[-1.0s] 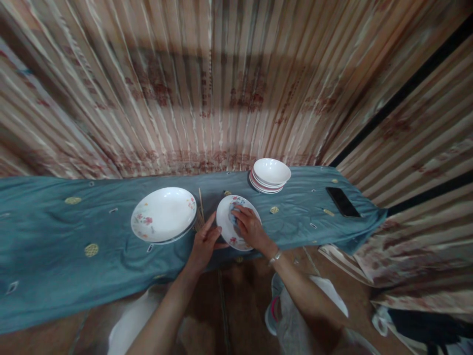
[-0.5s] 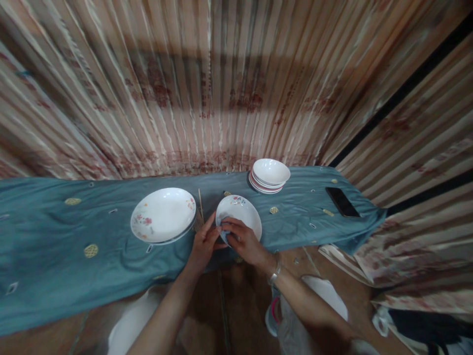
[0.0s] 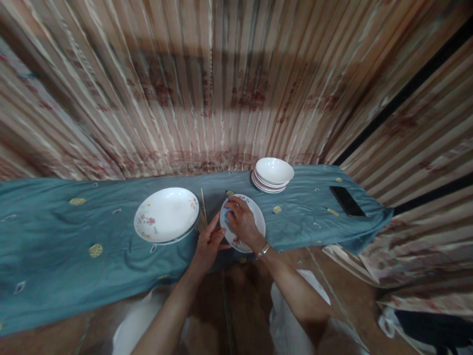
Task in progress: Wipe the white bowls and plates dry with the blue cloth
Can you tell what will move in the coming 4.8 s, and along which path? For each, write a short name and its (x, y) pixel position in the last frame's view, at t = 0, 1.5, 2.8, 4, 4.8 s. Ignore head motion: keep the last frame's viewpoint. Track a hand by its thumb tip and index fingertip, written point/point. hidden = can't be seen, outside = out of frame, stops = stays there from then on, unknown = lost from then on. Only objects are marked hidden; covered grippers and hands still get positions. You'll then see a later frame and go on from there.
blue cloth: (228, 211) (243, 252) (228, 205) (230, 208) (239, 245)
left hand: (228, 229)/(221, 213) (227, 227)/(220, 212) (235, 237)/(221, 213) stops
right hand: (229, 211)/(222, 207) (241, 247)/(232, 246) (230, 200)/(225, 196) (232, 203)/(227, 195) (237, 244)/(231, 241)

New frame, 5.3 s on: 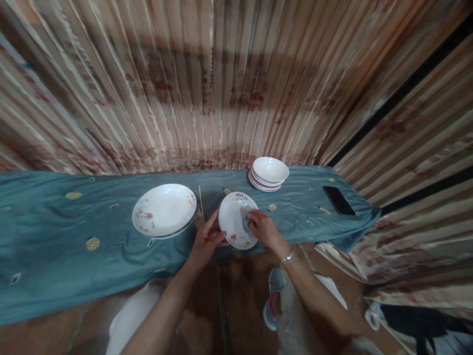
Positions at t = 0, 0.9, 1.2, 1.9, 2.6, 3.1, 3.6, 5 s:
blue cloth: (248, 221) (236, 234) (246, 226) (225, 214) (240, 205) (248, 229) (231, 230) (229, 215)
left hand: (228, 232)/(217, 210) (228, 232)/(216, 211) (228, 231)/(217, 210) (229, 230)/(219, 209) (232, 230)/(218, 210) (232, 230)/(219, 208) (227, 223)/(220, 209) (238, 232)/(227, 209)
right hand: (253, 223)/(245, 223) (243, 239)/(234, 239) (253, 230)/(245, 230) (226, 214)/(219, 206) (244, 203)/(241, 201) (250, 228)/(247, 228) (230, 227)/(222, 223) (227, 208)/(225, 203)

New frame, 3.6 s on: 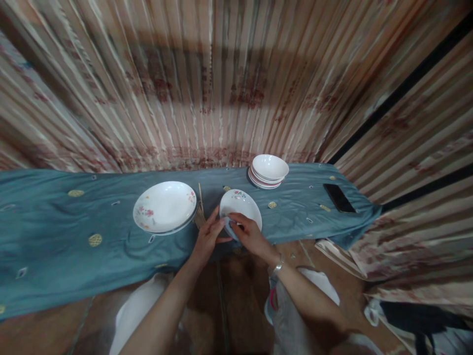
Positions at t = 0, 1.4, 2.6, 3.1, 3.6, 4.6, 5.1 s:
small white floral bowl: (241, 215) (243, 214) (242, 214) (241, 214) (244, 218) (234, 205) (228, 203)
blue cloth: (230, 227) (228, 212) (244, 223) (252, 231) (253, 234) (227, 189) (249, 188)
left hand: (226, 219)/(219, 206) (237, 228)/(226, 206) (236, 228)/(220, 206) (236, 232)/(229, 209) (234, 230)/(230, 221) (223, 207)/(223, 206) (215, 205)/(215, 206)
right hand: (229, 224)/(221, 220) (226, 205)/(224, 199) (250, 227)/(238, 222) (251, 227)/(242, 221) (249, 235)/(241, 234) (225, 210)/(218, 193) (248, 195)/(249, 181)

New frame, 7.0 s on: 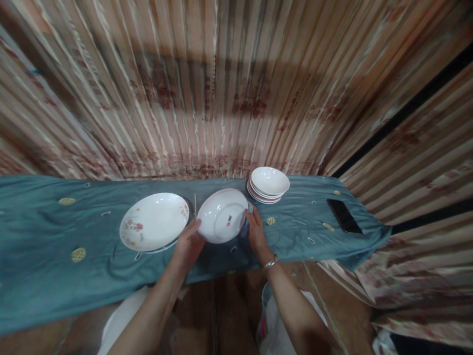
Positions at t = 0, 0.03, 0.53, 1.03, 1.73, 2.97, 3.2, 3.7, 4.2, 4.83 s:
blue cloth: (248, 215) (248, 215) (254, 199) (239, 196) (219, 198) (230, 231) (225, 236) (223, 220) (232, 217) (222, 235)
left hand: (203, 219)/(210, 215) (204, 220)/(210, 215) (206, 221)/(209, 221) (199, 217)/(200, 214) unknown
right hand: (247, 210)/(245, 202) (248, 209)/(246, 200) (250, 202)/(248, 189) (236, 207)/(236, 189) (214, 217)/(216, 193) (220, 253)/(233, 227) (215, 260)/(226, 231) (211, 241)/(222, 214) (224, 234)/(232, 212) (218, 257)/(222, 230)

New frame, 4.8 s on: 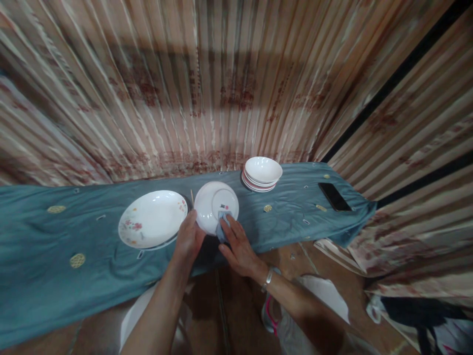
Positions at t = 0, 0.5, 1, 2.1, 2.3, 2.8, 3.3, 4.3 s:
small white floral bowl: (217, 208) (222, 205) hidden (230, 209) (228, 209) (218, 211) (217, 214) (225, 214)
blue cloth: (222, 225) (220, 208) (234, 204) (222, 199) (238, 185) (236, 206) (236, 218) (224, 192)
right hand: (220, 246)/(221, 219) (214, 229)/(220, 202) (228, 219)/(235, 198) (220, 215)/(216, 196) (237, 197)/(234, 181) (240, 204)/(237, 197) (232, 231)/(238, 210) (223, 204)/(218, 189)

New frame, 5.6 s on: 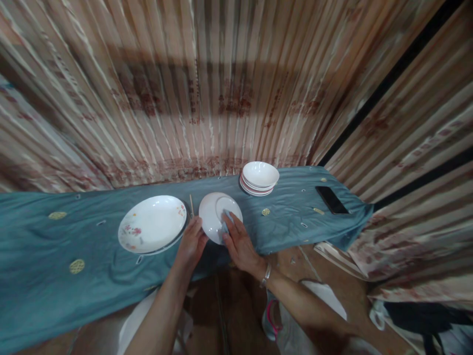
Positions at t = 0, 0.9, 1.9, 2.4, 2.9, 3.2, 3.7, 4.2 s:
blue cloth: (225, 224) (228, 211) (214, 210) (238, 208) (238, 221) (230, 229) (211, 226) (216, 201)
left hand: (204, 217)/(203, 217) (204, 218)/(203, 219) (211, 220)/(212, 221) (213, 222)/(214, 224) (207, 218)/(205, 220) (205, 218)/(203, 220) (208, 221)/(208, 221) (217, 223)/(217, 225)
right hand: (224, 236)/(223, 214) (229, 219)/(227, 203) (217, 224)/(208, 206) (242, 196)/(236, 194) (241, 217)/(241, 207) (231, 234)/(233, 213) (215, 237)/(206, 218) (214, 204)/(209, 193)

